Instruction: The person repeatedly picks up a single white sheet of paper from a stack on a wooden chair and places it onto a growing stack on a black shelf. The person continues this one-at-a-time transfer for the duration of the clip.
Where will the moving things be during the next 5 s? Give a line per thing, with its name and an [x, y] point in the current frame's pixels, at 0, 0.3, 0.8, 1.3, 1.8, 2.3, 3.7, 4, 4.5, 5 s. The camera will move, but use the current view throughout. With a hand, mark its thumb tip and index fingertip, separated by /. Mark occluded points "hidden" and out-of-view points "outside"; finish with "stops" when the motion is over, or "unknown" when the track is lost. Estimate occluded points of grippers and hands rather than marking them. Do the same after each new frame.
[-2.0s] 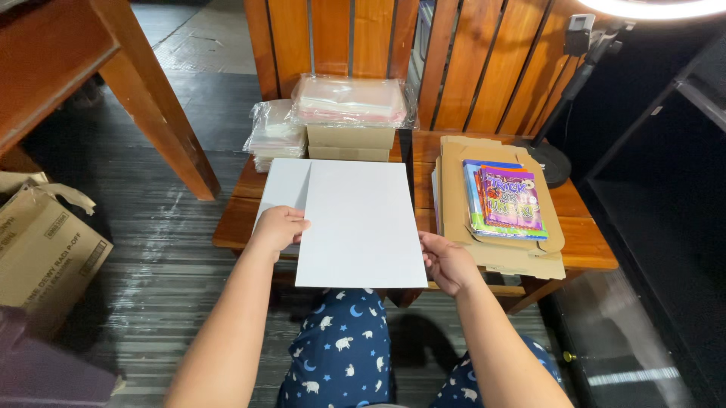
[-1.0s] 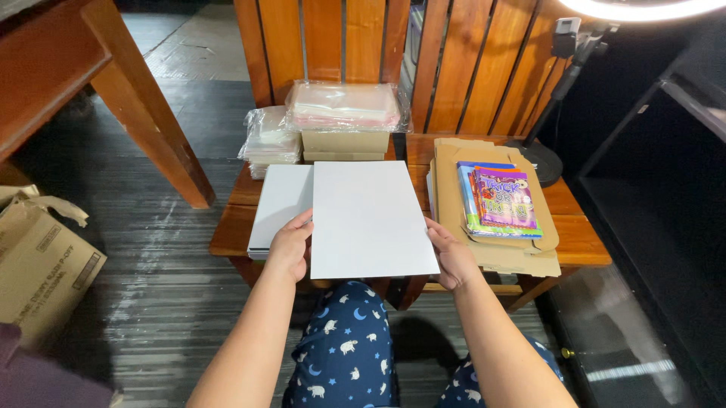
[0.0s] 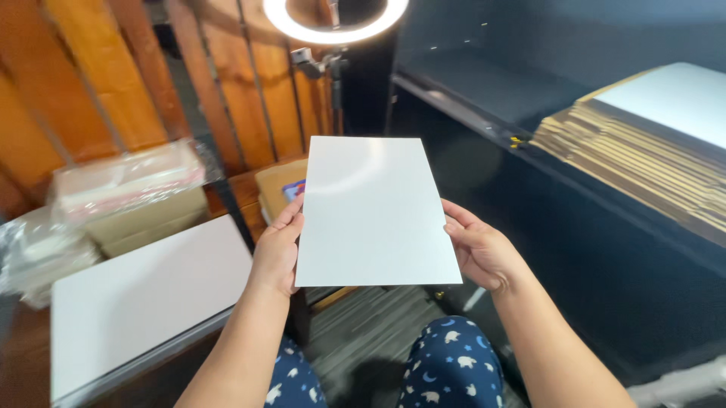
white sheet of paper: [373, 205] [446, 161] [627, 70] [716, 96] [714, 104] [719, 106] outside outside outside outside
left hand: [302, 218]/[304, 197] [364, 160]/[364, 145] [519, 44]/[523, 27] [624, 60]/[627, 47] [642, 54]/[647, 43] [651, 67]/[646, 68] [650, 108]/[626, 78] [652, 106]/[628, 77] [648, 107]/[627, 79] [636, 111]/[620, 81]
right hand: [441, 227]/[434, 202] [529, 190]/[524, 157] outside outside outside outside outside outside outside outside

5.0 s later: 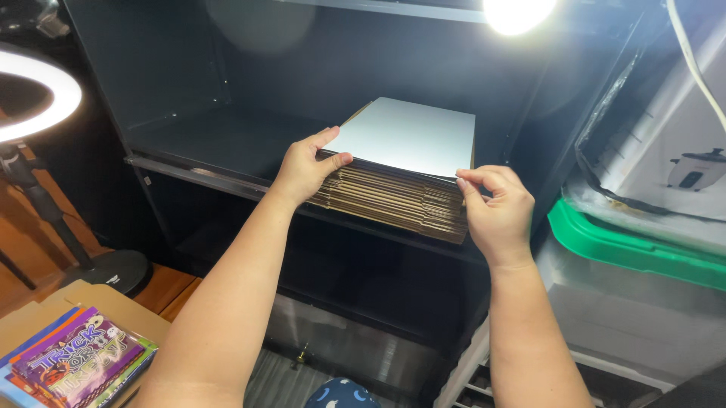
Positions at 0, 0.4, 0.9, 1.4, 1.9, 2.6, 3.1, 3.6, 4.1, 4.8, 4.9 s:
left hand: [354, 156]/[336, 129] [340, 152]/[335, 140] [340, 183]/[329, 146] [189, 349]/[163, 328] outside outside outside outside outside outside outside
right hand: [463, 179]/[460, 172] [460, 181]/[461, 175] [457, 197]/[468, 180] [297, 278]/[295, 274] outside outside outside outside outside outside outside

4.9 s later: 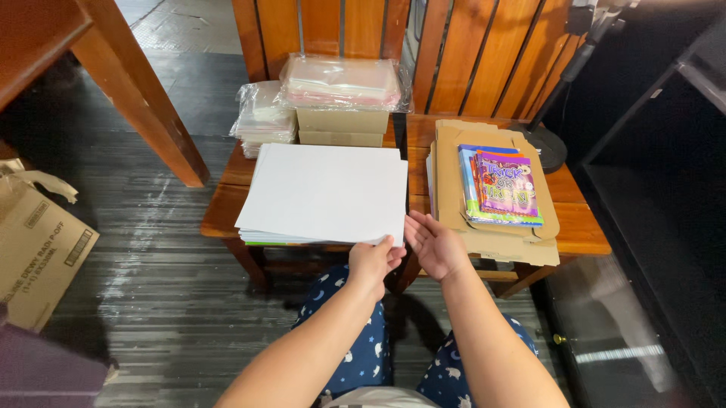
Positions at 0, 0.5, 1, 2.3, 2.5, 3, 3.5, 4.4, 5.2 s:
white sheet of paper: [328, 195] [323, 213] [324, 218] [355, 189] [352, 188] [355, 188] [355, 190] [359, 199] [533, 188]
left hand: [392, 236]/[388, 243] [348, 284]/[354, 286] [297, 268]/[273, 252] [301, 195]/[299, 187] [298, 191]/[299, 185] [302, 192]/[301, 185] [305, 198]/[306, 188] [301, 210]/[305, 193] [429, 185]/[439, 160]
right hand: [427, 215]/[412, 212] [425, 205]/[421, 202] [414, 215]/[411, 206] [420, 215]/[411, 204] [417, 214]/[412, 206] [409, 214]/[410, 201] [418, 216]/[414, 203] [423, 224]/[411, 210] [600, 247]/[602, 217]

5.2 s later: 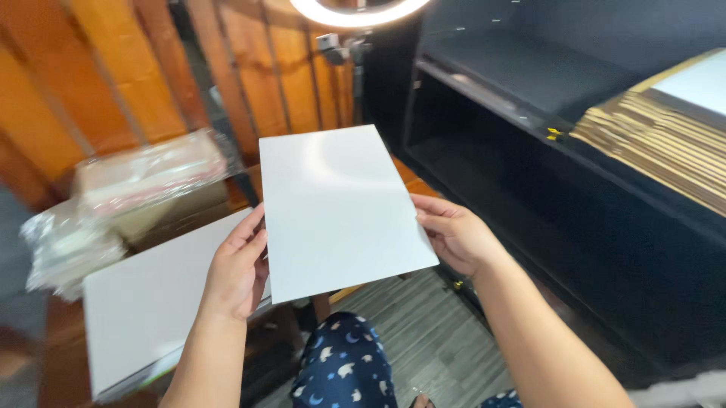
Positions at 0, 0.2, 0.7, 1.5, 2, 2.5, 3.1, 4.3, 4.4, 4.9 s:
white sheet of paper: [337, 206] [431, 161] [704, 75] outside outside outside outside outside outside outside
left hand: [266, 237]/[265, 210] [342, 178]/[344, 150] [567, 62]/[572, 40] [683, 70]/[662, 72] [664, 128]/[652, 88] [683, 106]/[676, 70] [692, 90]/[681, 63] [682, 93]/[683, 72] [676, 92]/[679, 75] [657, 101]/[675, 78]
right hand: [413, 220]/[405, 197] [512, 193]/[504, 165] outside outside outside outside outside outside outside outside

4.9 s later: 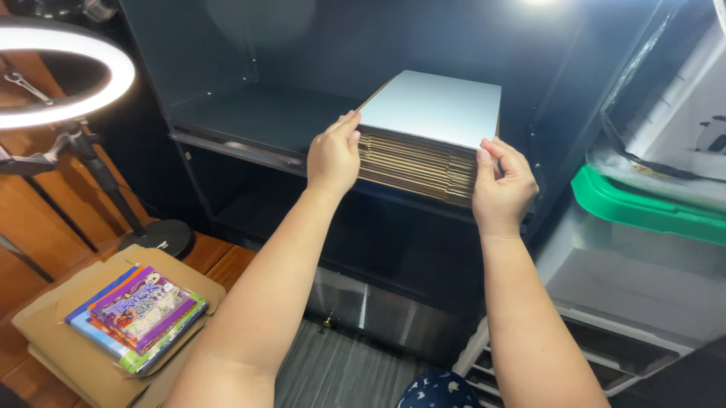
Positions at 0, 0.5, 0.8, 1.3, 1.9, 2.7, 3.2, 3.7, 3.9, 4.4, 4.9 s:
white sheet of paper: [437, 107] [375, 121] stops
left hand: [356, 134]/[360, 115] [310, 264]/[297, 231] outside/[116, 407] outside outside outside outside outside outside outside outside
right hand: [482, 152]/[484, 143] [420, 201]/[428, 192] [275, 277]/[269, 271] outside outside outside outside outside outside outside outside

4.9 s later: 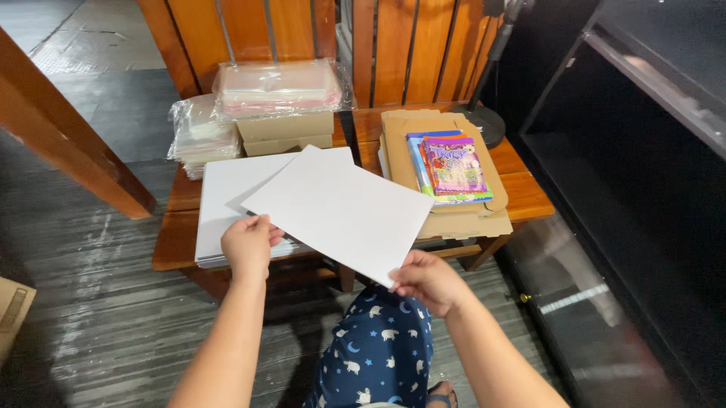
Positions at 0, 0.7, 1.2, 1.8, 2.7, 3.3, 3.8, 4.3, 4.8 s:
white sheet of paper: [340, 211] [346, 202] [342, 204] [342, 200] [351, 205] [493, 158] outside outside outside
left hand: [265, 217]/[260, 218] [300, 224]/[297, 213] [293, 237]/[284, 227] [292, 247]/[282, 235] [296, 249]/[288, 221] [408, 198]/[409, 160] [606, 118]/[619, 76] outside outside
right hand: [392, 278]/[396, 270] [311, 271]/[313, 264] [410, 261]/[402, 255] [405, 243]/[406, 221] [414, 251]/[414, 221] [554, 242]/[566, 195] outside outside outside

